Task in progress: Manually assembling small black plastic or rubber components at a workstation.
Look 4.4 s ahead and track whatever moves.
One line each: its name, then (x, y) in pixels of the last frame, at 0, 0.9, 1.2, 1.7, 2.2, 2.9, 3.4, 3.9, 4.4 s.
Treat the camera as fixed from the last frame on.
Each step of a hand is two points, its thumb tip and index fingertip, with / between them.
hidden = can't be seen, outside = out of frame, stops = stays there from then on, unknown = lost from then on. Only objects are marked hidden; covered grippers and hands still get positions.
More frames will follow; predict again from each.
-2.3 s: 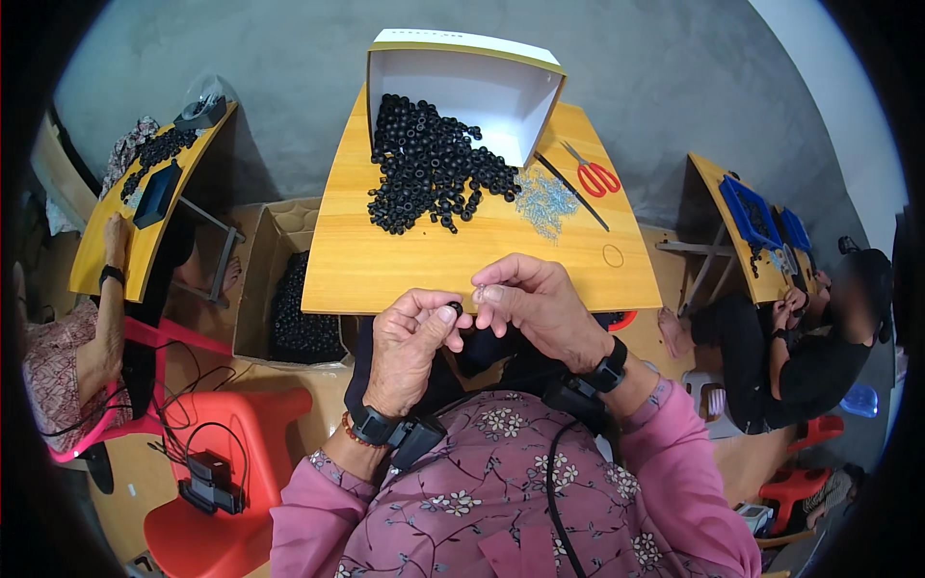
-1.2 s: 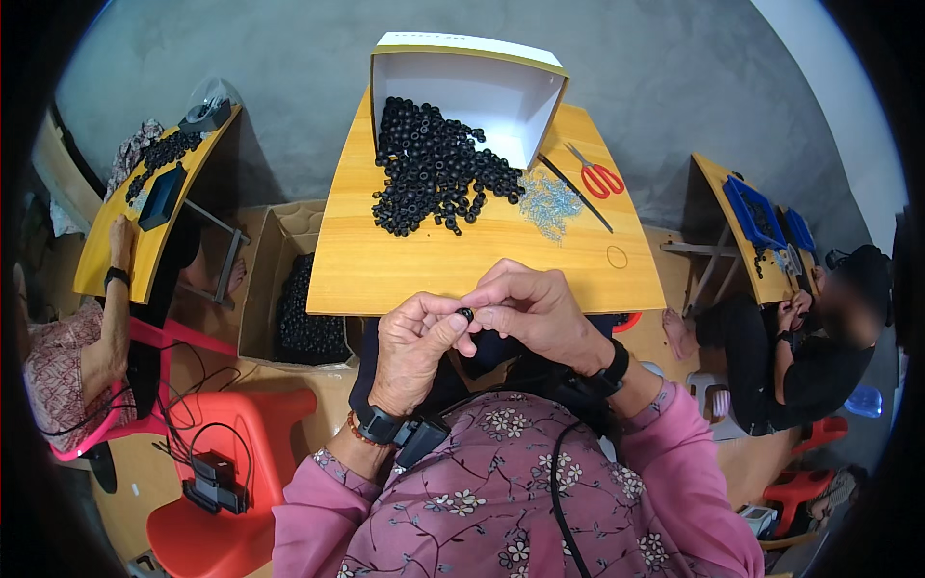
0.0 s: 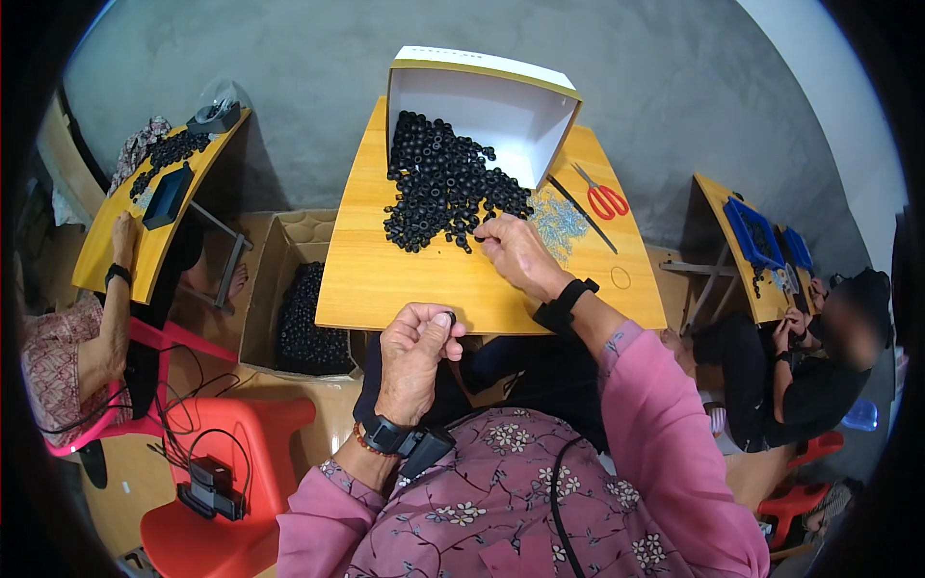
black plastic ring housing: (449, 316) (451, 313) (453, 315) (462, 320) (471, 326) stops
left hand: (444, 314)/(449, 313) (444, 314)/(448, 308) (443, 314)/(450, 309) (452, 319)/(459, 314) (458, 329)/(468, 318) (462, 327)/(465, 325) (464, 330)/(471, 328) (459, 329)/(463, 330) (461, 327)/(469, 326)
right hand: (488, 240)/(481, 232) (472, 310)/(465, 300) (486, 312)/(475, 301) (488, 314)/(479, 302) (488, 316)/(478, 306) (484, 324)/(473, 317) (497, 338)/(477, 327) (478, 360)/(468, 317) (477, 348)/(475, 323)

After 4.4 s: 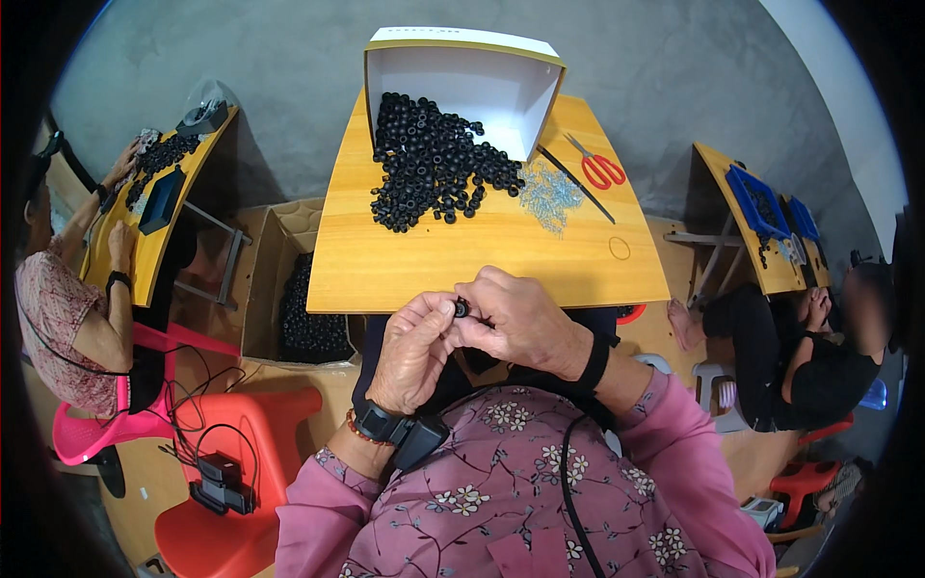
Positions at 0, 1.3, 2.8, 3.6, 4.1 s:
black plastic ring housing: (461, 308) (325, 264) hidden hidden hidden
left hand: (447, 305)/(456, 304) (322, 274)/(323, 269) (443, 305)/(448, 298) (460, 315)/(462, 300) (470, 321)/(463, 305)
right hand: (465, 326)/(462, 301) (497, 272)/(497, 250) (571, 237)/(571, 232) (559, 253)/(560, 251) (496, 306)/(490, 295)

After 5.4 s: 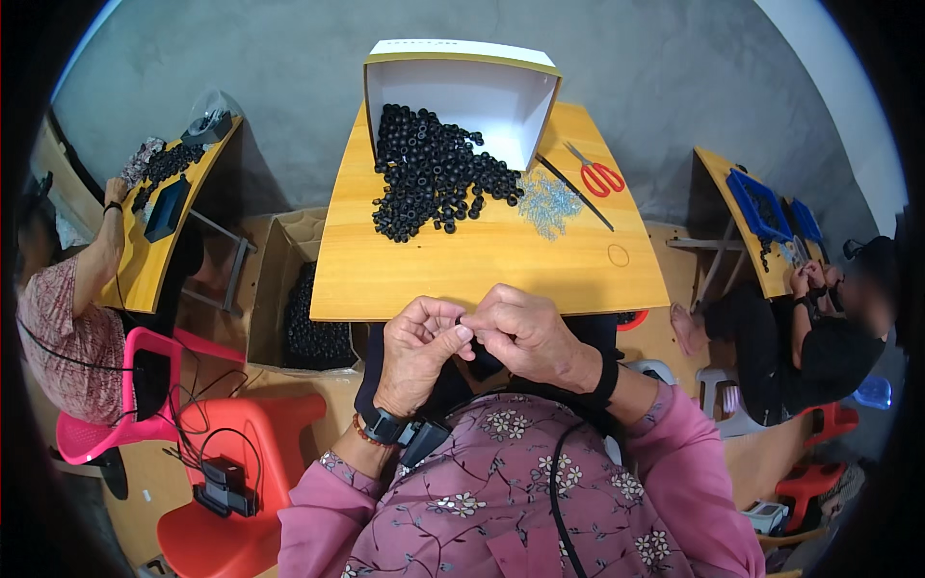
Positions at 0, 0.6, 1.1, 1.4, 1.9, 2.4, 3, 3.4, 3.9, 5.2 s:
black plastic ring housing: (461, 321) (419, 296) (413, 292) (408, 291) (413, 292) (431, 300) (447, 309) (449, 309) stops
small black plastic insert: hidden (450, 228) (456, 248) (459, 259) (462, 261) (465, 291) (462, 297) (458, 299) (451, 304) hidden
left hand: (466, 328)/(461, 314) (426, 302)/(419, 290) (420, 297)/(413, 287) (412, 295)/(408, 286) (416, 295)/(410, 286) (434, 306)/(430, 293) (452, 315)/(444, 300) (455, 317)/(444, 303) (455, 317)/(445, 305) (447, 318)/(451, 305)
right hand: (488, 328)/(466, 322) (464, 230)/(453, 219) (459, 249)/(453, 242) (481, 257)/(473, 251) (465, 261)/(464, 254) (469, 294)/(461, 284) (471, 297)/(462, 288) (469, 295)/(459, 290) (464, 299)/(454, 296) (465, 308)/(457, 304)

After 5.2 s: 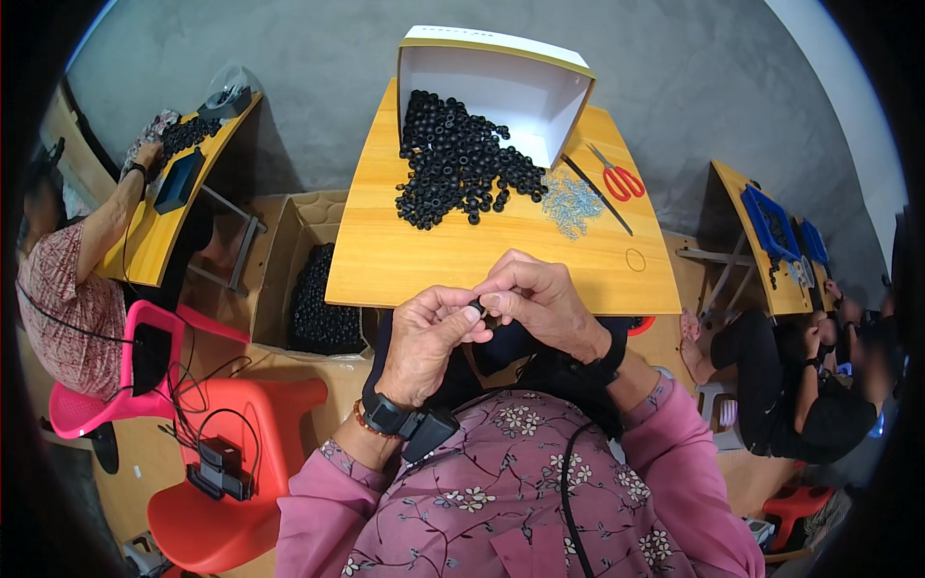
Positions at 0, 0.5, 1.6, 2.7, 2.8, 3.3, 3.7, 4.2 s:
left hand: (469, 310)/(474, 297) (471, 308)/(476, 303) (472, 312)/(486, 315) (472, 309)/(476, 310) stops
right hand: (488, 300)/(481, 296) (492, 310)/(475, 300) (488, 327)/(490, 303) (484, 329)/(471, 298) (483, 326)/(471, 294) (485, 326)/(485, 299) (475, 330)/(485, 312) (479, 320)/(493, 302)

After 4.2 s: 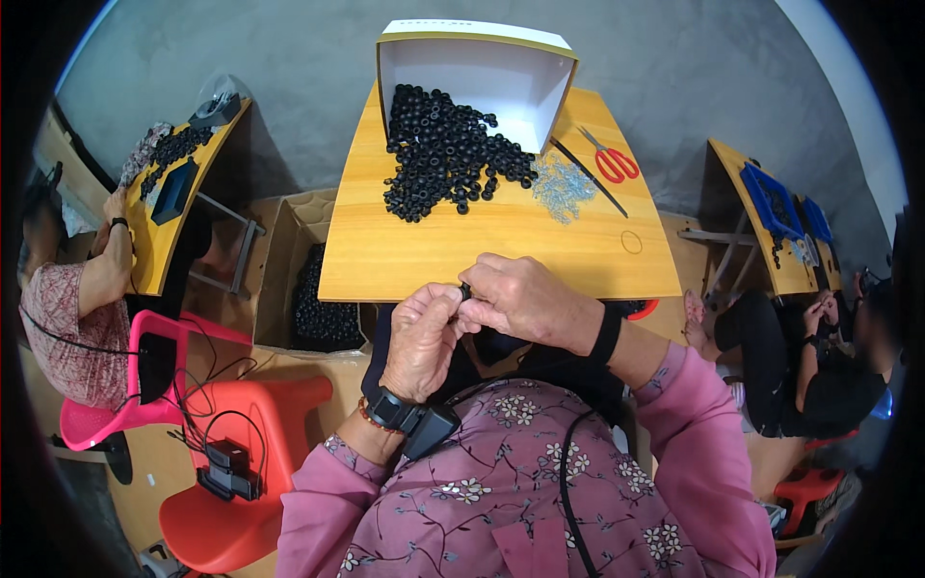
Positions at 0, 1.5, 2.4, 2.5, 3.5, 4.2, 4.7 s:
black plastic ring housing: (465, 290) (317, 244) hidden hidden hidden hidden hidden
black plastic ring housing: (462, 208) (468, 218) (455, 287) (456, 286) hidden hidden (449, 289)
left hand: (451, 292)/(463, 299) (329, 259)/(302, 248) (450, 289)/(451, 280) (448, 288)/(450, 279) (453, 291)/(451, 285) (449, 290)/(448, 284) (445, 292)/(448, 281)
right hand: (468, 310)/(482, 291) (477, 223)/(471, 210) (482, 302)/(468, 285) (485, 302)/(472, 285) (591, 206)/(588, 207) (608, 213)/(601, 207) (614, 220)/(607, 219)

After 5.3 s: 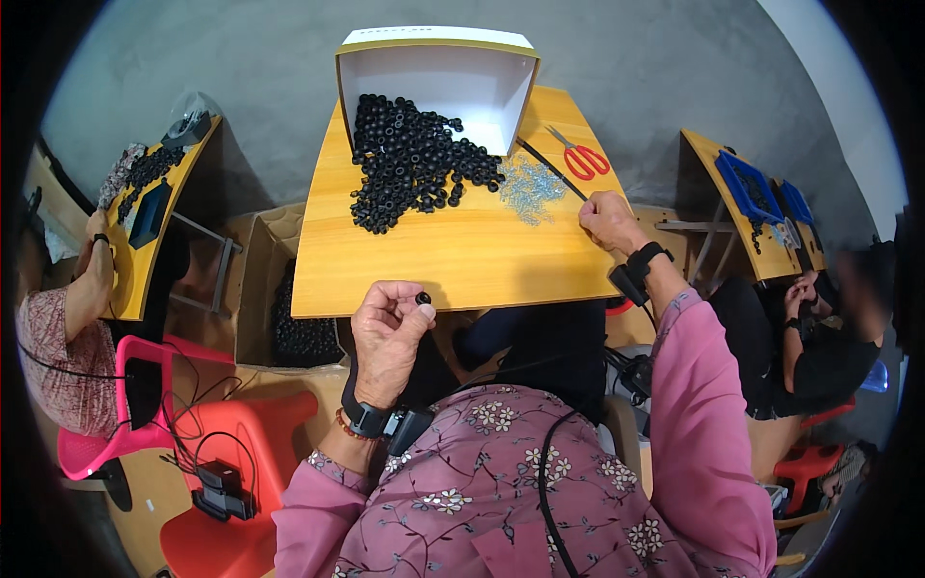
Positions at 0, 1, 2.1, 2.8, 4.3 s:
black plastic ring housing: (423, 299) (424, 295) (437, 302) (432, 299) (406, 289)
tiny metal spring: hidden (559, 217) (441, 301) (437, 302) hidden
left hand: (428, 307)/(419, 290) (428, 301)/(421, 288) (444, 310)/(433, 302) (433, 306)/(428, 299) (412, 294)/(404, 288)
right hand: (585, 216)/(588, 221) (567, 220)/(566, 224) (453, 305)/(451, 293) (447, 302)/(436, 291) (425, 234)/(413, 221)

